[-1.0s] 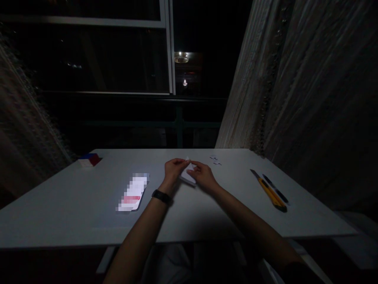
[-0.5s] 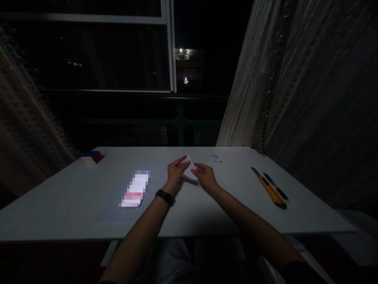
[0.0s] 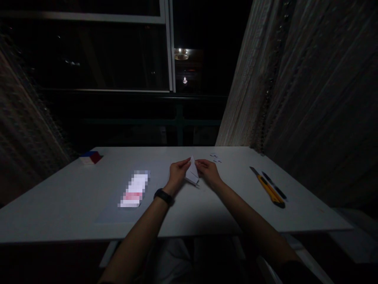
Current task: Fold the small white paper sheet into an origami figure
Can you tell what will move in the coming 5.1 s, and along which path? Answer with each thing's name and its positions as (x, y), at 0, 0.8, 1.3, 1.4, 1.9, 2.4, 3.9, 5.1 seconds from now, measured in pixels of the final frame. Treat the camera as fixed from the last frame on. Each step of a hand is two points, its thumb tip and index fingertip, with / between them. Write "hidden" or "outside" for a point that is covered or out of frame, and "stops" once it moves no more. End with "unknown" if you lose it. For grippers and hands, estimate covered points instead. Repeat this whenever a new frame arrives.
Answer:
right hand: (195, 164)/(194, 163) (196, 164)/(195, 164) (197, 161)/(195, 160) (197, 161)/(195, 160) (197, 163)/(196, 160) (189, 178)/(191, 176) (186, 175)/(186, 172) (198, 160)/(197, 161)

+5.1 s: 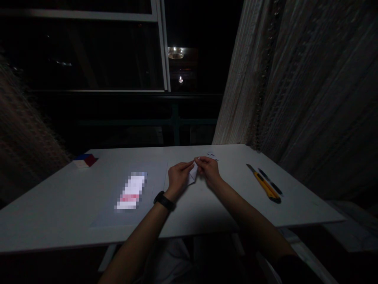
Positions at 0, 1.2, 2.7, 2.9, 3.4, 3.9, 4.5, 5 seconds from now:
right hand: (196, 159)/(195, 161) (194, 158)/(197, 161) (195, 159)/(198, 163) (195, 159)/(198, 162) (193, 163)/(195, 167) (195, 160)/(198, 163) (196, 160)/(197, 163) (192, 165)/(195, 169)

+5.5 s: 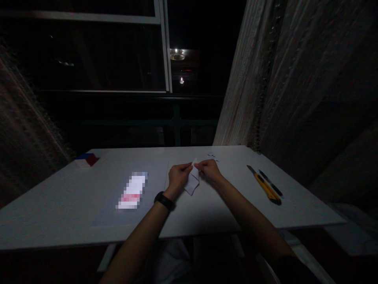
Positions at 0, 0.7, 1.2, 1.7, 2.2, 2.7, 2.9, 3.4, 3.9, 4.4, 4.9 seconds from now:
folded white paper: (192, 180) (192, 186) (193, 185) (190, 181) (188, 178) (187, 176) (187, 176) (192, 180) (209, 187) (211, 193) (217, 192)
left hand: (192, 167)/(191, 164) (192, 165)/(190, 168) (192, 164)/(190, 168) (191, 163)/(187, 169) (191, 163)/(186, 169) (188, 162)/(185, 167) (187, 161)/(184, 166) (191, 165)/(190, 167) (195, 170)/(195, 172) (199, 184)/(198, 186) (198, 187)/(200, 189)
right hand: (194, 164)/(197, 171) (190, 174)/(195, 178) (191, 173)/(196, 178) (190, 174)/(195, 179) (190, 173)/(194, 178) (190, 174)/(193, 177) (192, 176)/(194, 176) (193, 173)/(195, 175) (208, 180)/(208, 181) (205, 184)/(203, 184) (211, 185)/(211, 185)

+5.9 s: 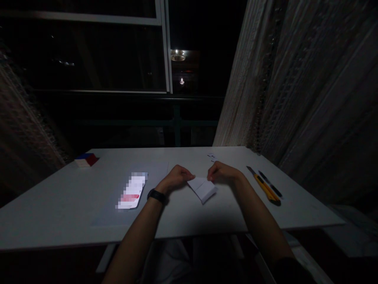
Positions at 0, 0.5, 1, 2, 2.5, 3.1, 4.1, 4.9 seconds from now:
folded white paper: (203, 188) (194, 169) (198, 173) (190, 163) (192, 169) stops
left hand: (196, 177)/(193, 181) (187, 163)/(186, 165) (192, 172)/(189, 173) (192, 168)/(190, 168) (192, 165)/(189, 168) (191, 169)/(191, 166) (190, 164)/(189, 168) (189, 163)/(188, 168)
right hand: (210, 181)/(209, 181) (203, 165)/(201, 153) (200, 171)/(196, 160) (196, 169)/(196, 156) (198, 167)/(196, 165) (198, 168)/(197, 166) (199, 168)/(199, 164) (197, 174)/(195, 169)

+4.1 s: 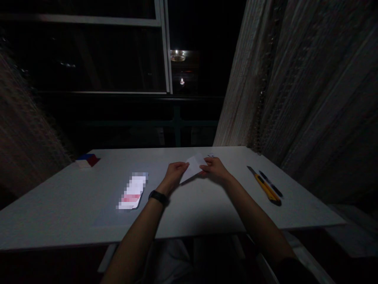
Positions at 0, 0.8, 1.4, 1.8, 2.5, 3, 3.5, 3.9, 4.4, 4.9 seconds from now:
folded white paper: (193, 168) (192, 170) (191, 172) (192, 174) (196, 179) (196, 174) (193, 174) (193, 175) (194, 177) (194, 180)
left hand: (190, 164)/(190, 169) (189, 163)/(188, 168) (188, 163)/(187, 170) (189, 165)/(186, 170) (193, 169)/(186, 176) (191, 166)/(185, 175) (191, 169)/(189, 169) (191, 170)/(188, 169) (192, 173)/(192, 168) (193, 172)/(195, 169)
right hand: (199, 168)/(199, 164) (198, 174)/(196, 170) (198, 174)/(195, 170) (200, 176)/(196, 171) (203, 181)/(196, 175) (201, 175)/(197, 170) (202, 176)/(198, 170) (202, 173)/(198, 170) (204, 174)/(198, 167) (204, 174)/(198, 171)

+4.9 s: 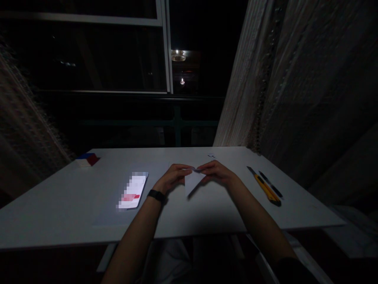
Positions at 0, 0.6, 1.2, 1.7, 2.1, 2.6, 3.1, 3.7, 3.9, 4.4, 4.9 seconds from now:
folded white paper: (193, 180) (190, 167) (182, 159) (187, 162) (191, 168) (184, 162) stops
left hand: (192, 172)/(194, 168) (187, 162)/(187, 157) (188, 163)/(186, 161) (190, 165)/(189, 165) (194, 169)/(192, 169) (190, 164)/(188, 163) (189, 163)/(187, 162) (190, 164)/(188, 163) (190, 165)/(190, 164) (189, 164)/(188, 161) (189, 164)/(187, 162)
right hand: (203, 174)/(197, 171) (200, 167)/(198, 164) (193, 167)/(188, 164) (197, 160)/(193, 157) (195, 164)/(194, 166) (194, 165)/(192, 162) (194, 167)/(191, 163) (196, 168)/(192, 162) (197, 169)/(192, 161) (195, 167)/(192, 158) (193, 168)/(192, 157)

